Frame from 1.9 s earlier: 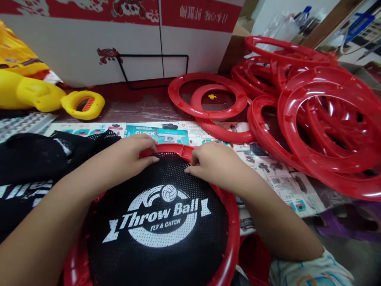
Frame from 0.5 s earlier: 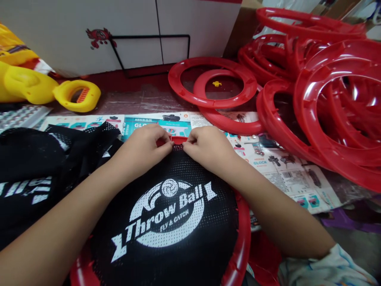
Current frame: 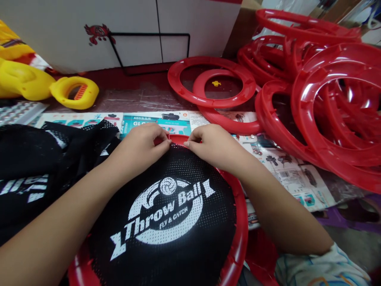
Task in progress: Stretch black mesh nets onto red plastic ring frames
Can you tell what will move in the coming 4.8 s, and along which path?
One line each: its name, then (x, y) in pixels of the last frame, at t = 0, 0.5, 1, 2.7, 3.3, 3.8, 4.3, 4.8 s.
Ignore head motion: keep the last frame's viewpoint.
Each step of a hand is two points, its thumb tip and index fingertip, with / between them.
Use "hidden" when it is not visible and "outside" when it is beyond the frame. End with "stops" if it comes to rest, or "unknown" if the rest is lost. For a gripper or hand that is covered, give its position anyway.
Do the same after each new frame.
black Throw Ball mesh net: (163, 213) (164, 213) (164, 212) (157, 225) (158, 225) (159, 223) stops
red pegged ring frame: (161, 222) (160, 221) (159, 220) (154, 228) (157, 230) (158, 229) (156, 228) (156, 226)
left hand: (171, 140)/(166, 146) (171, 141)/(166, 146) (170, 141)/(166, 146) (142, 156)/(141, 147) (178, 148)/(174, 155) (176, 145)/(171, 151) stops
right hand: (189, 143)/(190, 151) (197, 148)/(197, 155) (195, 143)/(196, 149) (192, 160)/(193, 161) (186, 150)/(189, 156) (190, 145)/(190, 152) (194, 149)/(200, 154) (201, 150)/(200, 156)

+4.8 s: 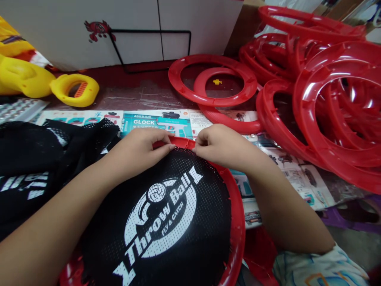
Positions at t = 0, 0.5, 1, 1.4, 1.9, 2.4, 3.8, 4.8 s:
black Throw Ball mesh net: (158, 218) (159, 219) (158, 219) (158, 219) (159, 219) (166, 213) (155, 213) hidden
red pegged ring frame: (156, 224) (155, 224) (155, 224) (155, 224) (156, 223) (165, 221) (157, 230) hidden
left hand: (175, 144)/(170, 152) (174, 144)/(168, 152) (174, 145)/(168, 152) (173, 146)/(167, 152) (173, 145)/(166, 151) (172, 141)/(167, 145) outside/(72, 206) unknown
right hand: (201, 149)/(200, 155) (201, 150)/(200, 154) (209, 160)/(214, 164) (215, 155)/(216, 158) (210, 153)/(213, 156) (207, 143)/(208, 146) unknown

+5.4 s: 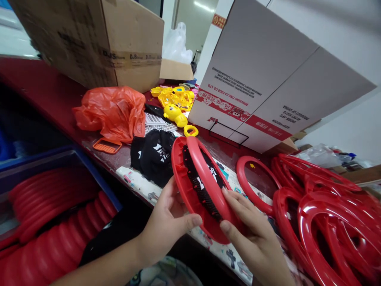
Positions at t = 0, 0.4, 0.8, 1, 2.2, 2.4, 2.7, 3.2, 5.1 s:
black Throw Ball mesh net: (205, 184) (214, 183) (216, 174) (215, 161) (205, 173) (201, 174) (192, 204) (132, 246) hidden
red pegged ring frame: (198, 191) (205, 179) (207, 176) (208, 175) (192, 178) (190, 177) (185, 195) (133, 226) (103, 242)
red ring cover: (211, 184) (223, 180) (228, 179) (223, 178) (198, 178) (195, 177) (188, 200) (132, 237) (101, 256)
left hand: (204, 215)/(189, 173) (222, 231)/(210, 188) (224, 234)/(215, 205) (225, 237)/(216, 207) (200, 209)/(182, 174) (183, 194)/(174, 182) (145, 227)/(148, 205) (75, 243)/(87, 219) unknown
right hand: (220, 218)/(218, 190) (226, 237)/(235, 207) (219, 241)/(232, 217) (217, 240)/(230, 214) (192, 232)/(194, 213) (186, 229)/(179, 215) (225, 199)/(261, 166) (178, 227)/(182, 209) (135, 277)/(155, 253)

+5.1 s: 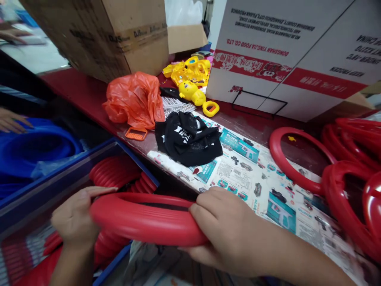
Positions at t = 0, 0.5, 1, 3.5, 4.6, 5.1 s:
red pegged ring frame: (149, 213) (148, 203) (147, 211) (104, 217) (120, 215) (101, 211)
red ring cover: (149, 223) (148, 211) (146, 219) (104, 229) (119, 224) (100, 222)
right hand: (178, 242)/(193, 225) (177, 224)/(186, 202) (166, 226)/(181, 215) (154, 242)/(162, 205) (151, 238)/(159, 203) (145, 238)/(150, 201)

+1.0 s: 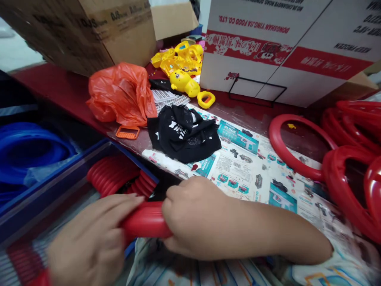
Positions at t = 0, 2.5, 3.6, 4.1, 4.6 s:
red pegged ring frame: (143, 216) (96, 227) (116, 221) (93, 220) (125, 216)
red ring cover: (143, 226) (96, 240) (116, 230) (93, 232) (128, 225)
right hand: (165, 230)/(180, 218) (153, 249)/(160, 207) (151, 242)/(157, 204) (144, 243)/(148, 203) (140, 253)/(158, 212)

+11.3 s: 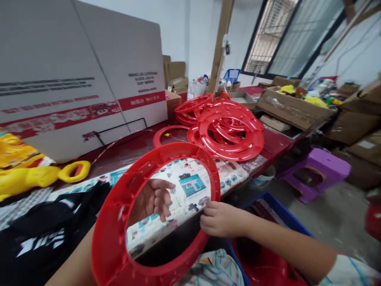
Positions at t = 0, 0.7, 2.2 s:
red pegged ring frame: (158, 216) (92, 144) outside
right hand: (203, 224)/(203, 224) (144, 216)/(149, 178) (125, 124)/(127, 137)

